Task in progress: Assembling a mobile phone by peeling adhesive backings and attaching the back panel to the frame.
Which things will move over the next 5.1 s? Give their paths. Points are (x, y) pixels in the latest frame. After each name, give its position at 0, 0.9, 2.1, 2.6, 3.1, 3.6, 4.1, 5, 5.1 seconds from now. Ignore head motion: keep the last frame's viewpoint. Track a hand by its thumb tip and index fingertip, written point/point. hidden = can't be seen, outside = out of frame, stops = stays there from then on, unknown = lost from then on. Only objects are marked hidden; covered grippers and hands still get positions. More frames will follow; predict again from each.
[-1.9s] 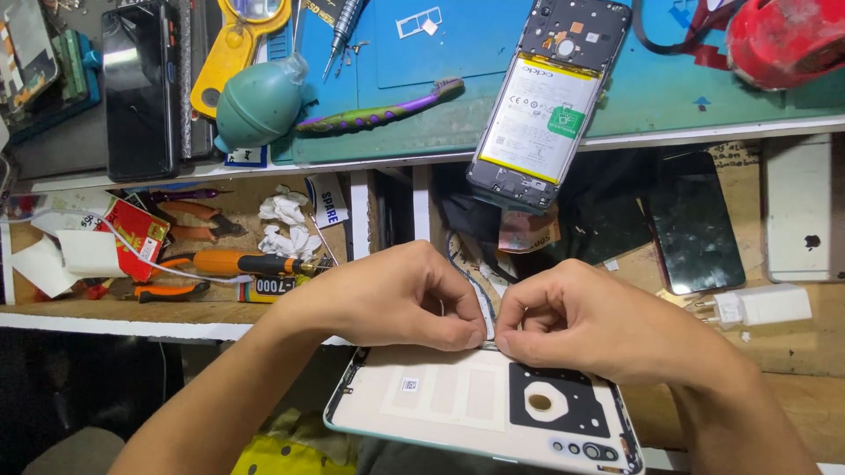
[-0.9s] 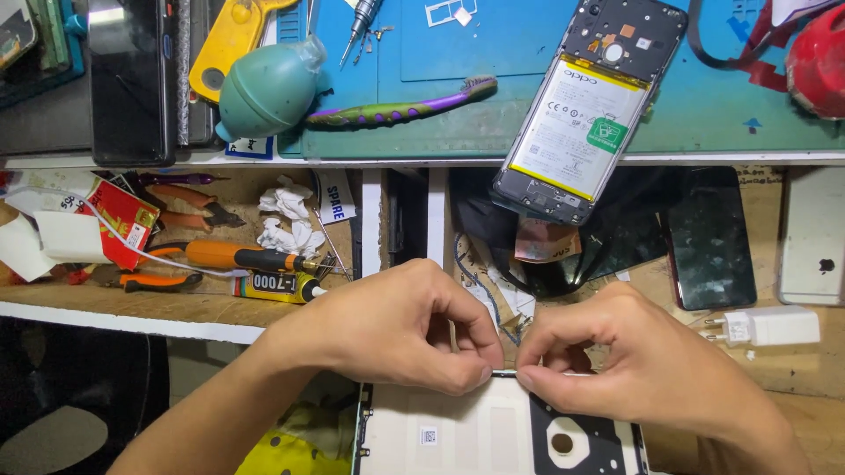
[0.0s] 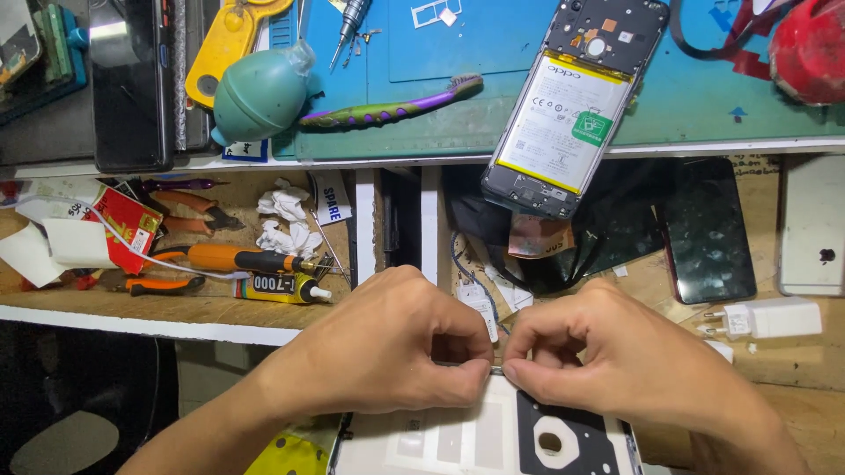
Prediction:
white phone back cover: (483, 435) (481, 431) (478, 426) (492, 404) (547, 317) (564, 323) (547, 334) (536, 344) (536, 345)
left hand: (470, 372)/(456, 379) (470, 372)/(460, 378) (473, 352)/(470, 371) (459, 326)/(471, 334) (464, 276)/(486, 265) (486, 302)/(502, 291) (479, 301)/(489, 301) (471, 303)/(480, 308) (472, 304)/(480, 315)
right hand: (506, 371)/(525, 394) (502, 369)/(521, 394) (501, 366)/(498, 374) (629, 237)/(508, 285) (565, 411)/(502, 211) (561, 402)/(502, 205) (558, 443)/(496, 230) (541, 470)/(486, 245) (545, 470)/(488, 244)

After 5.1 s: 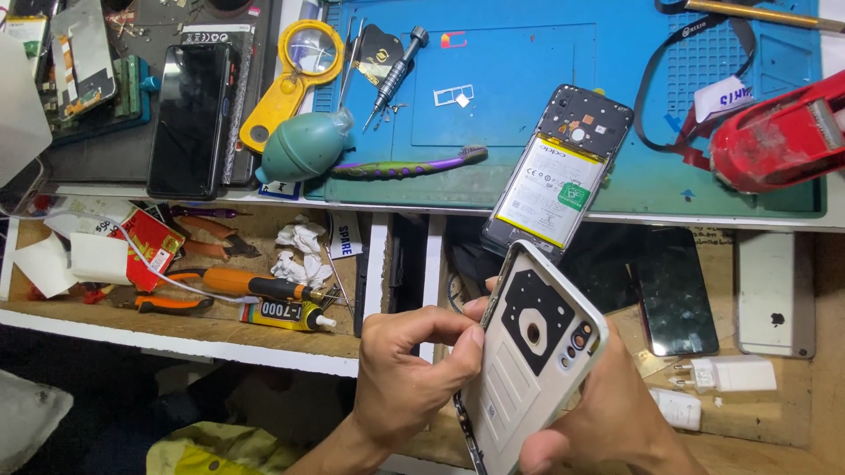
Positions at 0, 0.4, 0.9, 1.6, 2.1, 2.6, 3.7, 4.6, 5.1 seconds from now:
white phone back cover: (528, 364) (529, 359) (523, 359) (515, 357) (513, 364) (509, 371) (501, 373) (496, 376) (494, 375)
left hand: (476, 331)/(481, 341) (469, 334)/(484, 330) (462, 316)/(455, 292) (481, 312)/(491, 285) (479, 313)/(482, 299) (477, 308)/(483, 306) (470, 307)/(475, 311) (467, 312)/(474, 310) (463, 314)/(469, 318)
right hand: (535, 444)/(491, 281) (544, 449)/(496, 284) (539, 452)/(494, 285) (517, 429)/(495, 312) (512, 454)/(485, 287) (507, 461)/(481, 293) (487, 458)/(479, 290) stops

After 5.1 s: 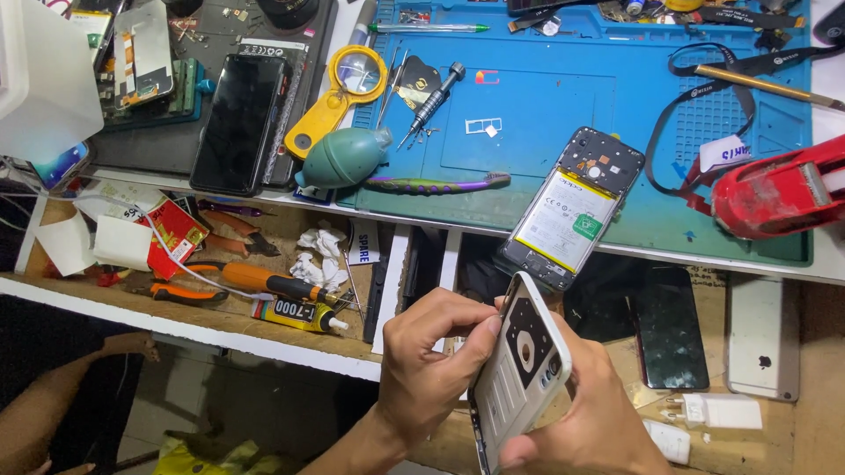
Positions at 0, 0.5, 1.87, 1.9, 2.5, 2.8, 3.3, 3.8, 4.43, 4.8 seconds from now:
left hand: (495, 319)/(499, 323) (490, 321)/(492, 324) (490, 323)/(494, 320) (490, 324)/(494, 320) (487, 324)/(493, 321) (485, 322)/(493, 325) (485, 323)/(490, 324) (481, 325)/(484, 332) (482, 333)/(486, 332) (482, 334)/(487, 336)
right hand: (512, 451)/(501, 302) (500, 454)/(496, 309) (498, 452)/(494, 305) (499, 453)/(495, 305) (495, 453)/(493, 309) (498, 454)/(495, 310) (494, 456)/(494, 308) (485, 458)/(487, 314) (506, 460)/(483, 323) (536, 457)/(493, 336)

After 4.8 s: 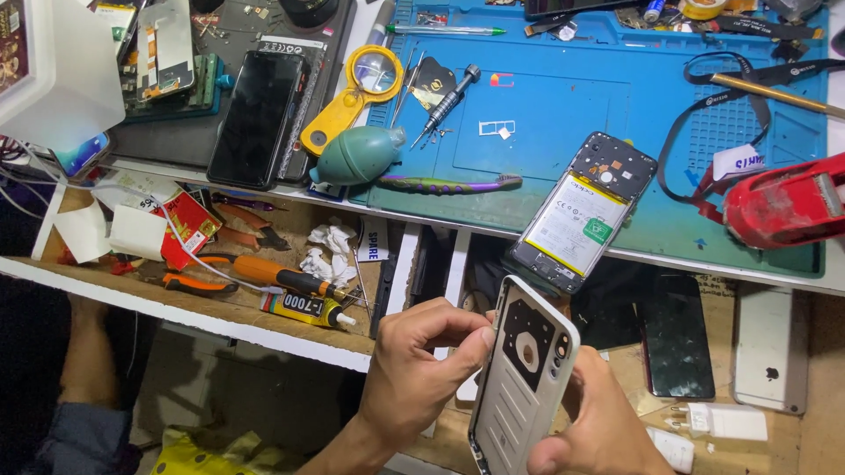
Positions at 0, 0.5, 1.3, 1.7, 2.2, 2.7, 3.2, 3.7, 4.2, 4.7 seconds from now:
right hand: (543, 454)/(501, 335) (540, 461)/(485, 337) (528, 459)/(483, 337) (527, 459)/(480, 336) (509, 465)/(479, 324) (551, 456)/(480, 352) (535, 452)/(481, 345) (529, 461)/(481, 343) (505, 463)/(476, 329) (499, 460)/(473, 332)

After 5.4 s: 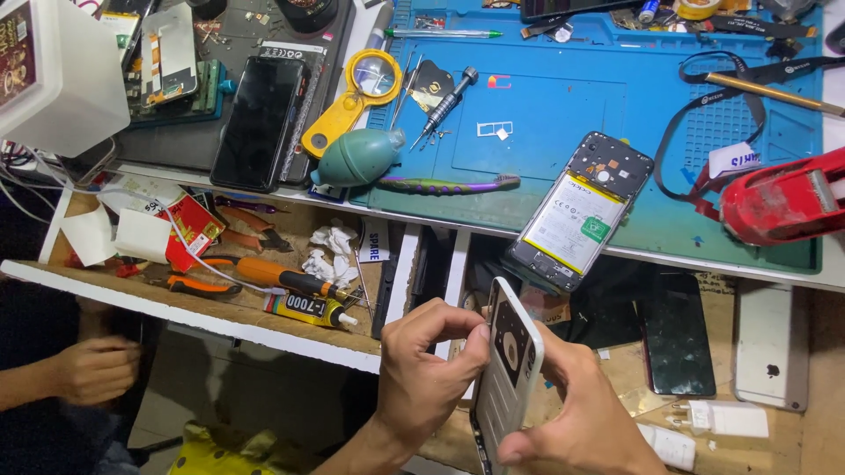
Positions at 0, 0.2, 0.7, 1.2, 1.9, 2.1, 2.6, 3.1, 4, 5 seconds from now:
white phone back cover: (506, 380) (513, 379) (556, 366) (611, 313) (605, 215) (593, 220) (574, 227) (581, 234) (515, 233) (502, 225)
left hand: (482, 327)/(485, 331) (490, 325)/(493, 331) (536, 301)/(542, 312) (568, 228)/(580, 215) (516, 182)/(528, 170) (516, 185)/(530, 169) (524, 194)/(529, 177) (530, 192)/(537, 182) (489, 198)/(496, 193) (482, 191)/(489, 178)
right hand: (502, 445)/(477, 324) (513, 451)/(487, 325) (580, 410)/(529, 290) (708, 345)/(575, 224) (658, 246)/(602, 134) (621, 285)/(596, 154) (616, 294)/(581, 151) (652, 276)/(558, 152) (534, 245)/(499, 187) (514, 256)/(502, 190)

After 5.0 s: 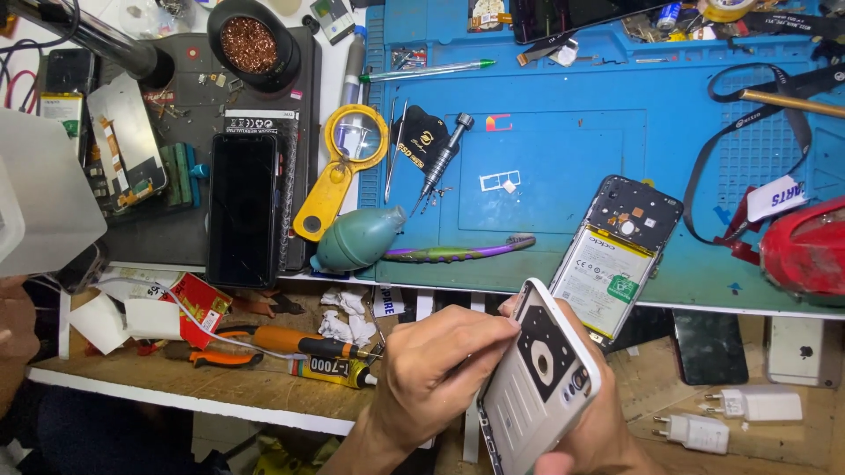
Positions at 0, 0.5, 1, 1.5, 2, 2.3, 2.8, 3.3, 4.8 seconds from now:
white phone back cover: (536, 388) (541, 393) (565, 408) (576, 382) (561, 363) (552, 388) (563, 413) (527, 415) (506, 430)
small silver side button: hidden hidden (497, 369) (506, 390) (470, 338) (468, 324) (466, 307) (490, 346) hidden
left hand: (507, 339)/(514, 328) (500, 354)/(505, 350) (484, 369)/(453, 308) (499, 392)/(447, 357) (472, 353)/(467, 346) (471, 341)/(481, 328) (469, 325)/(465, 297) (485, 353)/(485, 341) (491, 367)/(489, 373)
right hand: outside/(524, 302) outside/(513, 315) outside/(513, 372) outside/(478, 366) (544, 371)/(503, 306) outside/(483, 348) outside/(497, 312) outside/(509, 336) outside/(505, 352)

